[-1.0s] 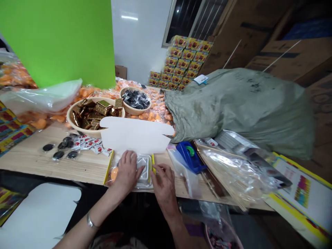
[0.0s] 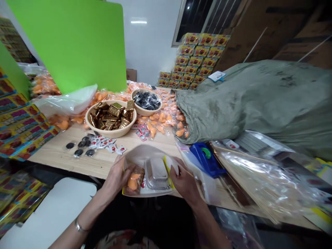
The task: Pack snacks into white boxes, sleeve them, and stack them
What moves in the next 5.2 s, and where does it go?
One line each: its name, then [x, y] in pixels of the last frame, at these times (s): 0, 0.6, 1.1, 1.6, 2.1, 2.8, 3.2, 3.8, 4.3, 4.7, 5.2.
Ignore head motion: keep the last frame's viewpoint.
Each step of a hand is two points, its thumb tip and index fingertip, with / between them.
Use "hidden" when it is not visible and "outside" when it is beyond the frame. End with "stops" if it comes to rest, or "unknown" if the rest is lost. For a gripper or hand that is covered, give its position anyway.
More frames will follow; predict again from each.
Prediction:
yellow printed snack box, filled: [148, 173] [147, 183] [149, 178] [149, 162] [149, 157] [149, 159] [149, 159] [149, 158] [152, 159] stops
left hand: [130, 164]/[131, 158] [128, 200]/[133, 182] [123, 187]/[131, 173] [130, 169]/[130, 157] [119, 148]/[120, 156] [129, 159]/[129, 150] [131, 155]/[133, 151] [129, 163]/[130, 154] [130, 162]/[139, 157] [138, 161]/[151, 157] [138, 162]/[150, 157]
right hand: [172, 167]/[166, 159] [171, 186]/[165, 171] [192, 191]/[182, 180] [183, 163]/[175, 156] [175, 160]/[172, 151] [174, 158]/[171, 150] [173, 158]/[170, 152] [168, 164]/[168, 153] [170, 163]/[167, 156] [183, 163]/[179, 154] [219, 164]/[217, 169]

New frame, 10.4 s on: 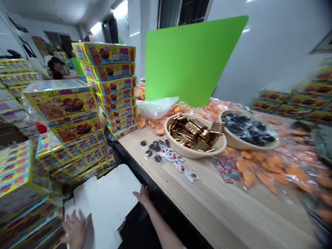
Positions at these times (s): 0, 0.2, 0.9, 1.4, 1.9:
white die-cut box blank with yellow outside: [104, 207] [105, 207] [100, 203] [114, 200] [107, 200]
left hand: [89, 212]/[75, 211] [86, 217]/[67, 219] [72, 221]/[71, 226] [86, 210]/[87, 212] [64, 215]/[65, 215]
right hand: [135, 193]/[141, 184] [137, 194]/[141, 183] [131, 202]/[132, 200] [146, 210]/[149, 200] [141, 200]/[146, 191]

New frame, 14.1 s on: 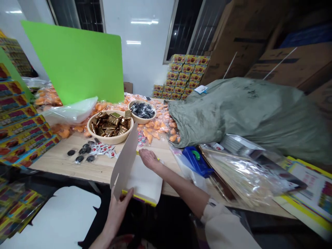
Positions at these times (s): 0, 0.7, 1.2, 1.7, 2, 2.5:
right hand: [144, 156]/[140, 155] [144, 154]/[146, 158] [145, 159]/[141, 157] [157, 164]/[152, 163] [159, 167]/[152, 165] [167, 174]/[160, 164]

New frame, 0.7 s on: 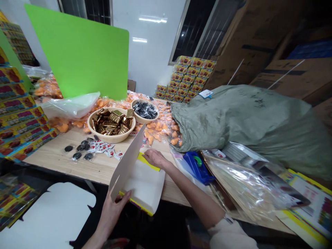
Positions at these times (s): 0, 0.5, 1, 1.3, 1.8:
left hand: [129, 191]/[126, 190] [130, 191]/[125, 196] [125, 187]/[121, 185] [124, 185]/[119, 184] [124, 176]/[123, 166]
right hand: [144, 155]/[146, 159] [144, 160]/[140, 158] [157, 167]/[152, 165] [158, 169]/[152, 166] [166, 177]/[159, 166]

